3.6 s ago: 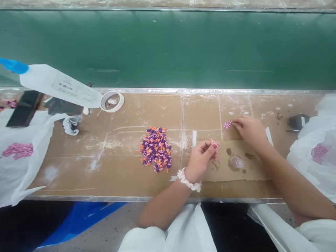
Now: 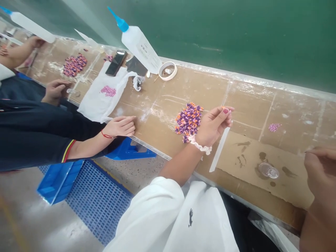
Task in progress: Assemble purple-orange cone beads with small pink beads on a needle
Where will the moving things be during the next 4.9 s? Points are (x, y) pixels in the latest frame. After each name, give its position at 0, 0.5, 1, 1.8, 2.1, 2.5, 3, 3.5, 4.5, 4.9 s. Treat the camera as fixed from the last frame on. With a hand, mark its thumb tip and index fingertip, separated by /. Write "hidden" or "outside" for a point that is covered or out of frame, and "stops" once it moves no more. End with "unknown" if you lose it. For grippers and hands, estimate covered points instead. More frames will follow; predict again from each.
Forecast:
purple-orange cone bead: (229, 111) (259, 148) (273, 174) (269, 173) (268, 174) (268, 175) (264, 159) (258, 151) (268, 170) (266, 170)
thin needle: hidden hidden hidden (272, 173) (271, 174) (271, 175) (279, 169) (272, 166) (272, 173) (272, 174)
left hand: (231, 109)/(232, 112) (266, 149)/(254, 147) (278, 177)/(269, 175) (273, 175)/(264, 174) (270, 176)/(261, 175) (269, 179)/(261, 178) (269, 161)/(265, 159) (270, 156)/(257, 152) (276, 171)/(262, 165) (273, 172)/(262, 166)

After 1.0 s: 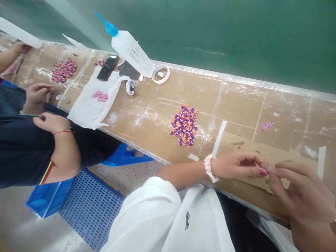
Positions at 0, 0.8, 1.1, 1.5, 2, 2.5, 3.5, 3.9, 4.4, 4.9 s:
purple-orange cone bead: (267, 172) (263, 170) (262, 171) (263, 172) (259, 156) (252, 149) (262, 168) (260, 167) (260, 168) (260, 163)
thin needle: hidden (266, 171) (264, 172) (265, 173) (272, 166) (266, 163) (266, 171) (266, 172) (264, 171) (287, 164)
left hand: (270, 174)/(263, 173) (266, 173)/(258, 172) (263, 174)/(256, 173) (263, 176)/(255, 176) (262, 159)/(258, 157) (263, 154)/(251, 151) (269, 168)/(256, 163) (266, 170)/(256, 164) (264, 170)/(252, 164) (261, 169)/(254, 166)

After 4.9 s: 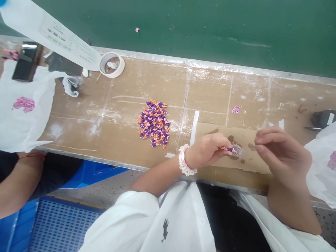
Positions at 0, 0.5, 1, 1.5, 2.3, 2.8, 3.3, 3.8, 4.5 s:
purple-orange cone bead: (231, 150) (206, 106) (205, 102) stops
purple-orange cone bead: hidden hidden hidden hidden hidden (224, 131) (226, 134) (219, 127) (226, 135)
thin needle: (254, 145) (238, 113) (236, 115) (246, 120) (253, 124) (237, 135) (233, 138) (242, 137) (239, 137)
left hand: (232, 156)/(227, 154) (206, 108)/(202, 98) (187, 108)/(185, 97) (162, 108)/(164, 107) (161, 106)/(166, 103) (225, 137)/(223, 140) (228, 137)/(225, 141) (222, 133)/(214, 134) (228, 139)/(229, 139)
right hand: (255, 147)/(260, 147) (241, 123)/(238, 115) (239, 122)/(234, 119) (247, 122)/(247, 124) (263, 123)/(258, 123) (244, 137)/(238, 135) (239, 144)/(234, 140) (245, 138)/(242, 141) (244, 139)/(238, 144)

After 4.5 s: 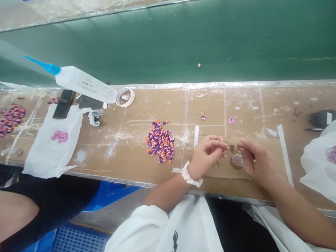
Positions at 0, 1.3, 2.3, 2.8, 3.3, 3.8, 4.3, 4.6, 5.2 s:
purple-orange cone bead: (225, 145) (226, 150) (227, 147) (224, 147) (216, 141) (227, 150) (228, 153) (230, 155) (212, 132)
thin needle: (237, 146) (232, 154) (232, 155) (244, 151) (239, 153) (235, 154) (233, 157) (234, 156) (236, 148)
left hand: (227, 149)/(228, 149) (229, 155)/(228, 156) (229, 158)/(230, 160) (225, 149)/(226, 148) (225, 144)/(220, 139) (230, 149)/(229, 147) (232, 152)/(230, 151) (235, 154)/(231, 152) (218, 130)/(214, 127)
right hand: (241, 147)/(238, 153) (235, 156)/(241, 156) (234, 158)/(238, 160) (248, 155)/(248, 155) (245, 160)/(243, 161) (239, 158)/(244, 162) (236, 158)/(239, 162) (237, 159)/(240, 162) (238, 153)/(241, 153)

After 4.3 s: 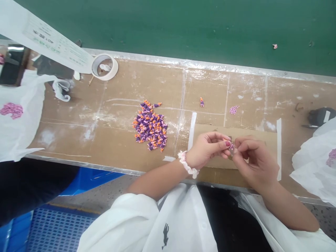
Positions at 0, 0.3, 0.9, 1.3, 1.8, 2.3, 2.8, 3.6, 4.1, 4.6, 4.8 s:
purple-orange cone bead: (230, 144) (231, 146) (214, 120) (200, 101) stops
purple-orange cone bead: hidden hidden hidden hidden hidden (195, 111) (208, 118) (230, 138) (230, 142) (232, 146) (231, 142)
thin needle: (233, 149) (234, 149) (236, 140) (243, 138) (233, 114) (236, 119) (241, 119) (233, 139) (233, 143) (234, 147) (234, 147)
left hand: (234, 144)/(230, 142) (236, 147)/(230, 144) (220, 119)/(215, 115) (175, 107)/(175, 98) (158, 108)/(162, 110) (195, 110)/(195, 113) (211, 118)/(207, 109) (234, 142)/(230, 143) (235, 144)/(225, 146) (233, 149)/(228, 152) (232, 149)/(229, 153)
right hand: (236, 150)/(240, 155) (236, 152)/(240, 155) (239, 146)/(242, 145) (244, 142)/(247, 142) (239, 122)/(233, 116) (239, 120)/(237, 122) (244, 120)/(243, 125) (235, 138)/(234, 142) (235, 143)/(240, 141) (235, 147)/(237, 144) (236, 148)/(236, 144)

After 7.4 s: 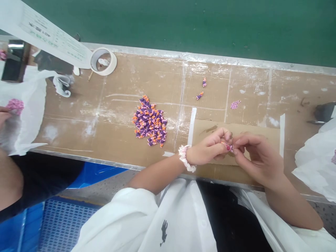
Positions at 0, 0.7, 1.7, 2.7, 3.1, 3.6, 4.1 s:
purple-orange cone bead: (229, 148) (198, 103) (195, 95) stops
purple-orange cone bead: hidden hidden (221, 126) (231, 137) (231, 138) (233, 140) hidden
thin needle: (233, 146) (244, 112) (241, 114) (233, 136) (234, 136) (235, 136) (243, 134)
left hand: (234, 147)/(224, 142) (204, 106)/(199, 101) (225, 125)/(221, 121) (236, 136)/(230, 139) (231, 137)/(228, 143) (232, 140)/(234, 143) (193, 113)/(193, 113)
right hand: (235, 151)/(235, 148) (249, 121)/(244, 115) (245, 116)/(243, 119) (235, 140)/(233, 139) (236, 140)/(235, 141) (236, 142)/(237, 139) (244, 139)/(246, 137)

